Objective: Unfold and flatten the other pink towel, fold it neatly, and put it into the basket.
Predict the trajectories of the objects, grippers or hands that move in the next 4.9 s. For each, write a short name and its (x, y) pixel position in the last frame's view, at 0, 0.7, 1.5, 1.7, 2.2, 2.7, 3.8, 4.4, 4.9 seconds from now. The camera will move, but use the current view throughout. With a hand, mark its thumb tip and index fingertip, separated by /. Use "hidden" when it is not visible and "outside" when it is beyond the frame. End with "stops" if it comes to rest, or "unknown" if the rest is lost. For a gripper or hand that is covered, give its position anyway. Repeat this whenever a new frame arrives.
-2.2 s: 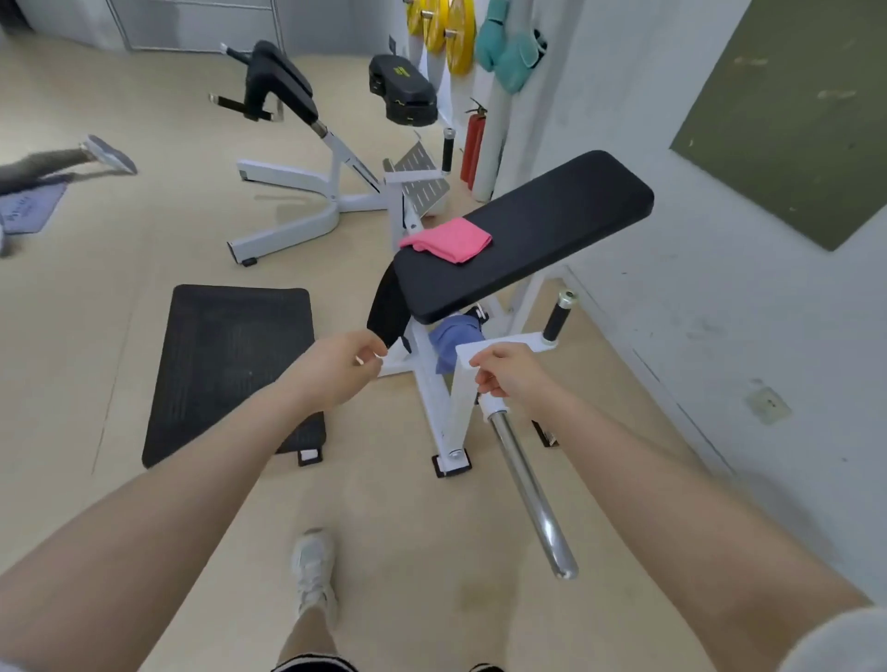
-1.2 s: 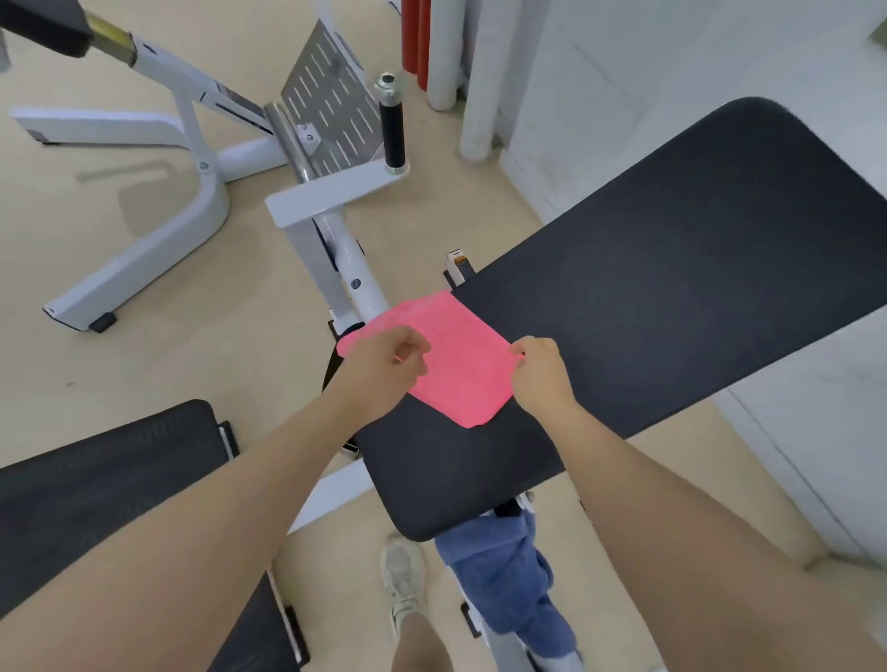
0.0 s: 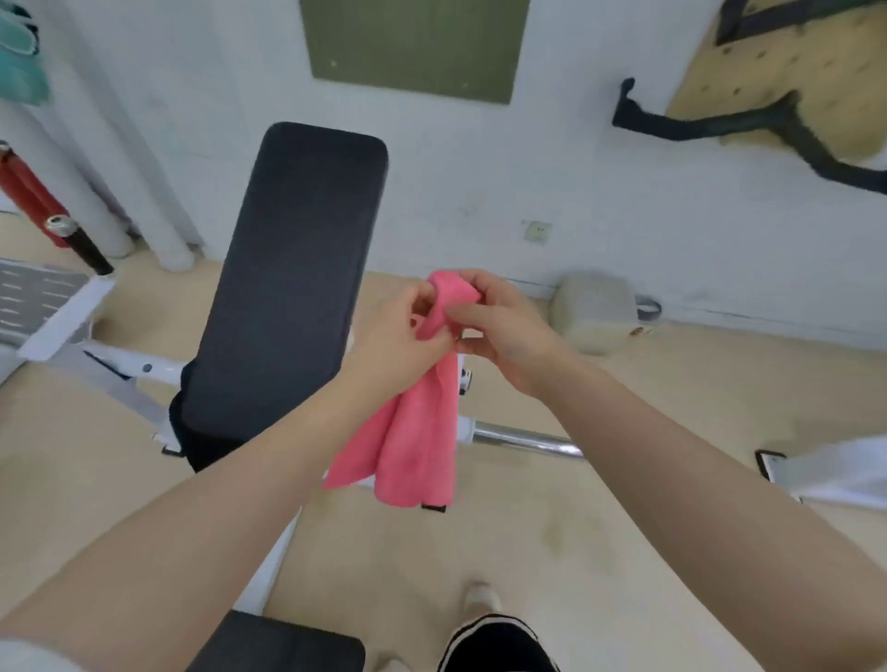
pink towel: (420, 416) outside outside outside outside outside outside outside outside
left hand: (453, 324)/(451, 306) outside outside outside outside outside outside outside outside
right hand: (442, 317)/(431, 287) outside outside outside outside outside outside outside outside

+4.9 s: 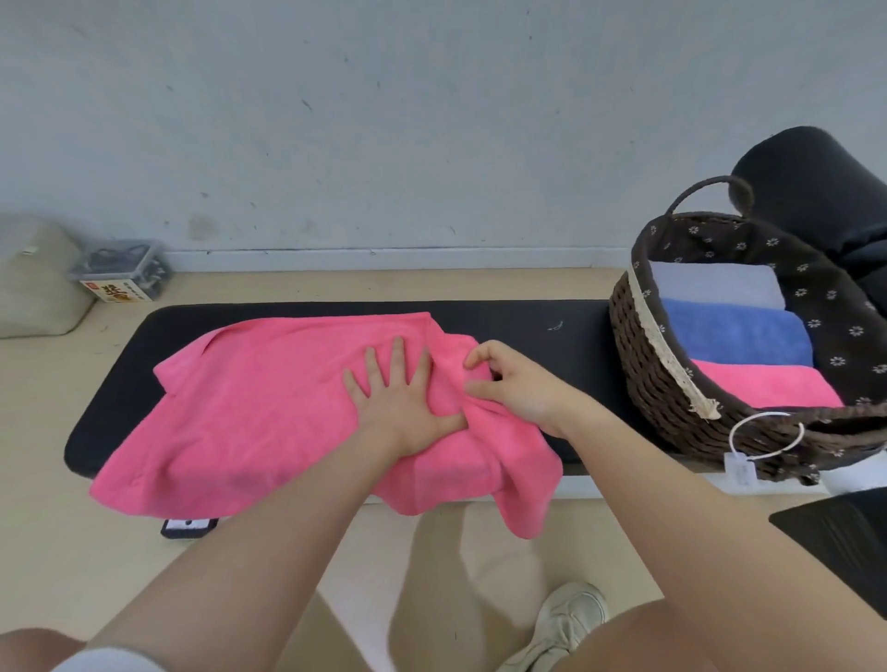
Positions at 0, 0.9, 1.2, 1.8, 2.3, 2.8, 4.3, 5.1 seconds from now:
pink towel: (330, 413) (344, 413) (350, 418) (333, 415) (335, 408) (332, 402) (336, 415) (342, 414)
left hand: (466, 412)/(426, 344) (462, 394)/(430, 346) (277, 347)/(292, 332) (173, 314)/(175, 323) (240, 341)/(234, 321) (376, 370)/(362, 326) (572, 456)/(567, 402) (493, 499)/(500, 450)
right hand: (465, 386)/(463, 374) (525, 343)/(511, 304) (347, 377)/(323, 348) (271, 409)/(286, 331) (260, 380)/(282, 322) (491, 355)/(491, 343) (579, 429)/(560, 430) (575, 495)/(618, 472)

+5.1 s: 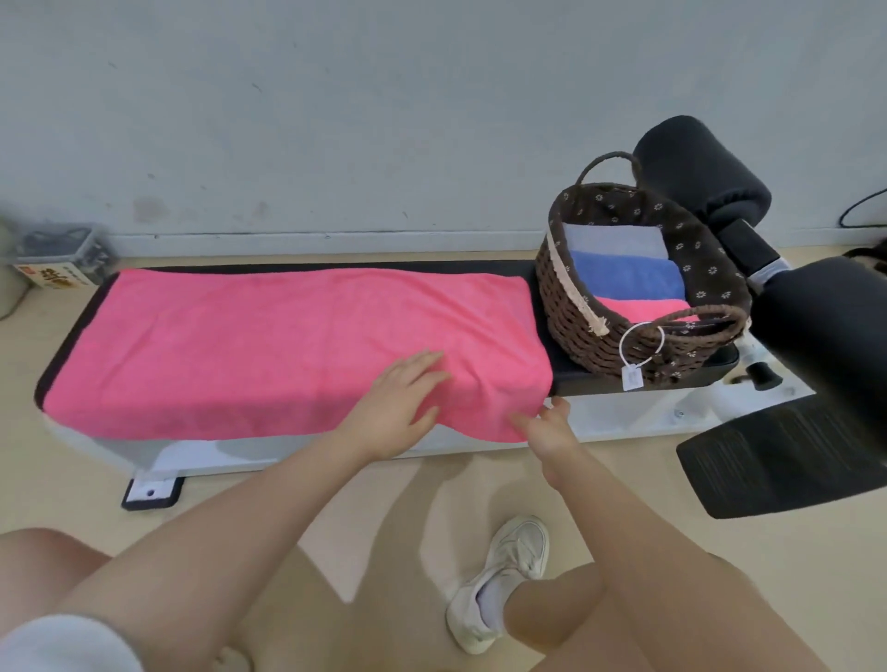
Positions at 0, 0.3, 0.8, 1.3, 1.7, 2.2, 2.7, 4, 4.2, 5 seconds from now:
pink towel: (305, 353) (301, 352) (209, 357) (218, 357) (191, 358) (229, 368) (252, 352) (281, 342) (272, 331) (306, 332)
left hand: (437, 408)/(444, 379) (357, 412)/(369, 384) (76, 423)/(51, 398) (107, 421)/(130, 430) (142, 358)/(144, 361) (204, 307)/(211, 301) (267, 324)/(276, 315) (135, 228)/(155, 247) (57, 219)/(80, 241) (87, 153)/(108, 156)
right hand: (508, 415)/(544, 399) (497, 376)/(503, 385) (207, 340)/(209, 305) (189, 381)/(170, 377) (172, 340)/(176, 323) (239, 300)/(229, 272) (288, 321)/(288, 320) (374, 328)/(352, 316) (440, 309)/(409, 292) (481, 187)/(476, 164)

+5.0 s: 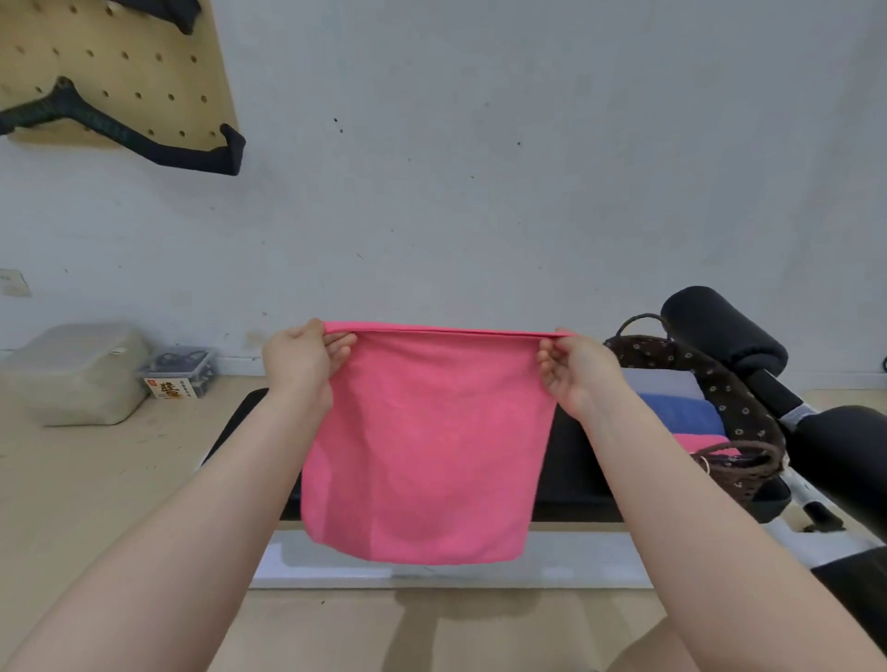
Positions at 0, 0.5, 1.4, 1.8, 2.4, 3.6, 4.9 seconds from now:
pink towel: (427, 443) (450, 342) (453, 436) (458, 462) (463, 446) (466, 446) (416, 432)
left hand: (313, 322)/(326, 325) (344, 324)/(351, 324) (348, 475)/(349, 480) (361, 462)/(367, 468) (384, 393)/(385, 397) (446, 453)/(418, 406) (393, 400)/(406, 406)
right hand: (553, 346)/(550, 333) (556, 358)/(557, 343) (554, 459)/(539, 456) (557, 456)/(547, 466) (545, 406)/(543, 418) (512, 444)/(535, 419) (394, 416)/(405, 404)

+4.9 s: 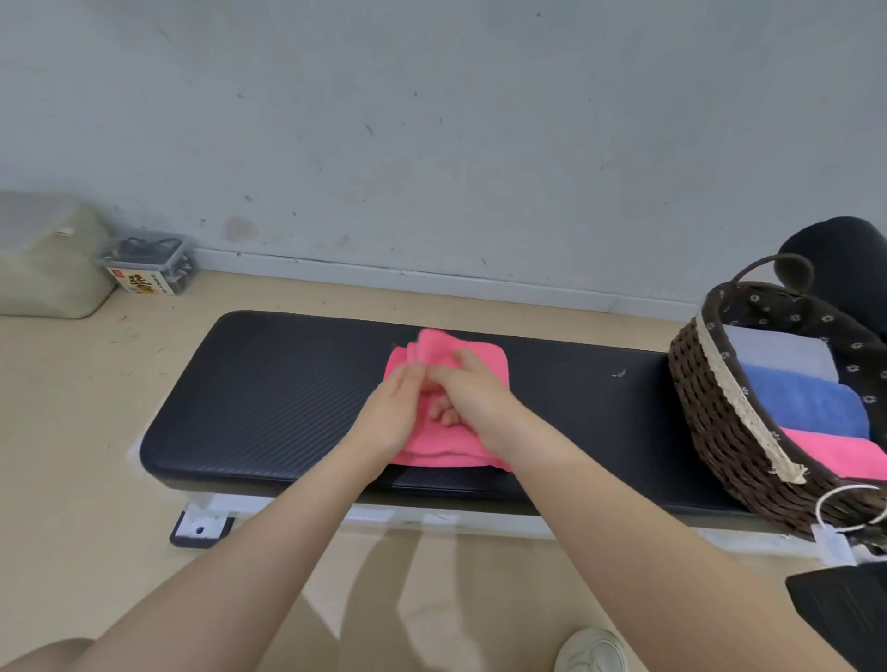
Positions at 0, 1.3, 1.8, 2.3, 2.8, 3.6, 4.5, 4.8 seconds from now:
pink towel: (450, 399) (485, 412) (429, 420) (445, 429) (588, 383) (822, 359) (856, 346) (879, 356)
left hand: (423, 356)/(437, 359) (504, 449)/(468, 368) (381, 386)/(406, 370) (455, 394)/(449, 359) (542, 324)/(541, 320) (758, 346)/(744, 314) (791, 343)/(761, 345) (551, 338)/(553, 325)
right hand: (423, 377)/(435, 355) (511, 401)/(511, 403) (426, 407)/(427, 402) (424, 449)/(422, 413) (592, 408)/(588, 384) (817, 350)/(848, 340) (816, 320)/(779, 307) (628, 304)/(597, 315)

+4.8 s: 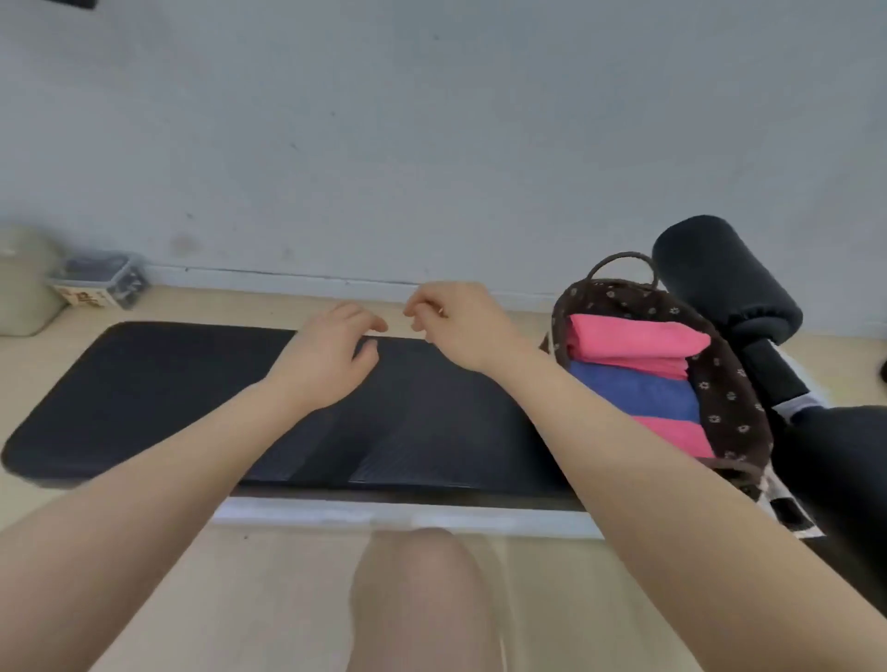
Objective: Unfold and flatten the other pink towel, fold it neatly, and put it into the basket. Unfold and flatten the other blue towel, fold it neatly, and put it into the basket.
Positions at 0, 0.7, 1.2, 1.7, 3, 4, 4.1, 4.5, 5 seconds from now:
left hand: (371, 338)/(383, 325) outside unknown
right hand: (424, 304)/(406, 315) outside unknown

